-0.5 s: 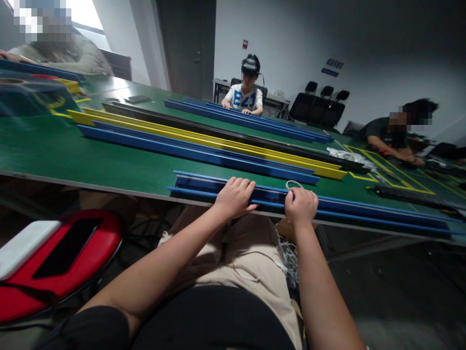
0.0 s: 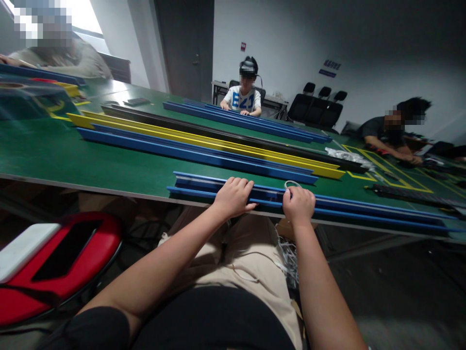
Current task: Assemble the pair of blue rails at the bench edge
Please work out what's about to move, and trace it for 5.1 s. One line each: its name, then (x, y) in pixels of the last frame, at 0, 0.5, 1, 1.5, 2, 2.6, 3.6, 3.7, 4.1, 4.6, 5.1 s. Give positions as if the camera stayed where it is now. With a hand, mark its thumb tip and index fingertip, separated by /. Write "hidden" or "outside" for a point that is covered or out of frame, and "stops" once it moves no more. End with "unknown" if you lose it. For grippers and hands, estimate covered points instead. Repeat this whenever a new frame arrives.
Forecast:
left hand: (256, 205)/(253, 184) (257, 202)/(249, 187) (262, 196)/(248, 188) (261, 194)/(248, 188) stops

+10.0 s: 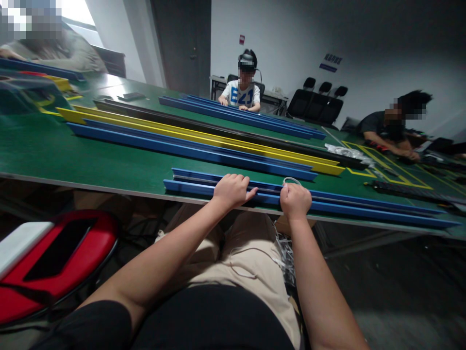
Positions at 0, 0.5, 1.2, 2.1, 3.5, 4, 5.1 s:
left hand: (257, 189)/(246, 184) (257, 189)/(246, 184) (256, 188)/(246, 184) (253, 185)/(245, 186) (258, 199)/(248, 183) stops
right hand: (286, 186)/(284, 189) (286, 186)/(284, 189) (286, 186)/(285, 191) (285, 185)/(285, 190) (281, 193)/(279, 195) stops

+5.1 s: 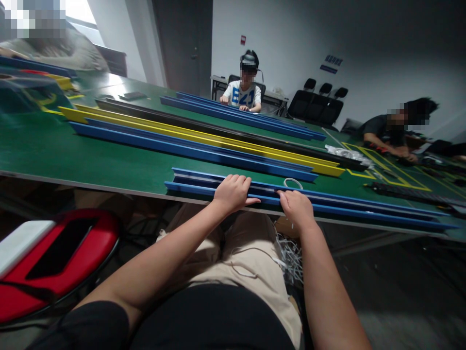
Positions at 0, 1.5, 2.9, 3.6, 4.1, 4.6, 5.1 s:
right hand: (281, 195)/(278, 192) (281, 195)/(282, 203) stops

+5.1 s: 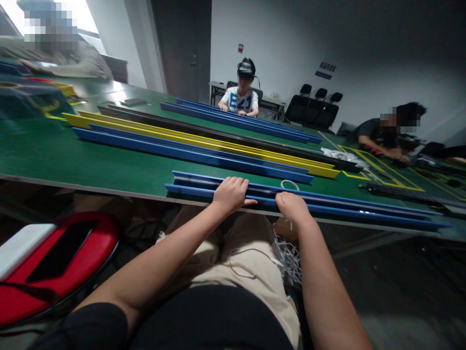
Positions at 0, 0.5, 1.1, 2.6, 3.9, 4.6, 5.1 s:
left hand: (257, 201)/(247, 186) (257, 201)/(247, 186) (257, 201)/(247, 186) (257, 201)/(246, 186) (251, 193)/(247, 185) (252, 191)/(247, 189) (236, 189)/(238, 185)
right hand: (278, 197)/(278, 203) (273, 199)/(273, 202) (266, 192)/(269, 202) (295, 194)/(298, 189) (255, 190)/(256, 188) stops

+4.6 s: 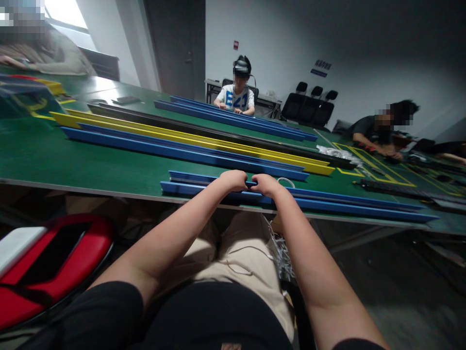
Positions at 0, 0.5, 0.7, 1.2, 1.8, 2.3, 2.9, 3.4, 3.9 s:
left hand: (248, 189)/(244, 187) (232, 187)/(234, 184) (222, 186)/(226, 182) (192, 183)/(195, 180) (177, 180)/(181, 177) (209, 184)/(212, 180) (244, 190)/(242, 185) (243, 187)/(241, 185) (245, 186)/(243, 184)
right hand: (251, 188)/(253, 185) (251, 188)/(253, 186) (251, 187)/(253, 185) (251, 188)/(253, 186) (251, 187)/(253, 186) (251, 188)/(253, 186) (251, 188)/(253, 186) (251, 187)/(253, 185) (265, 190)/(266, 187)

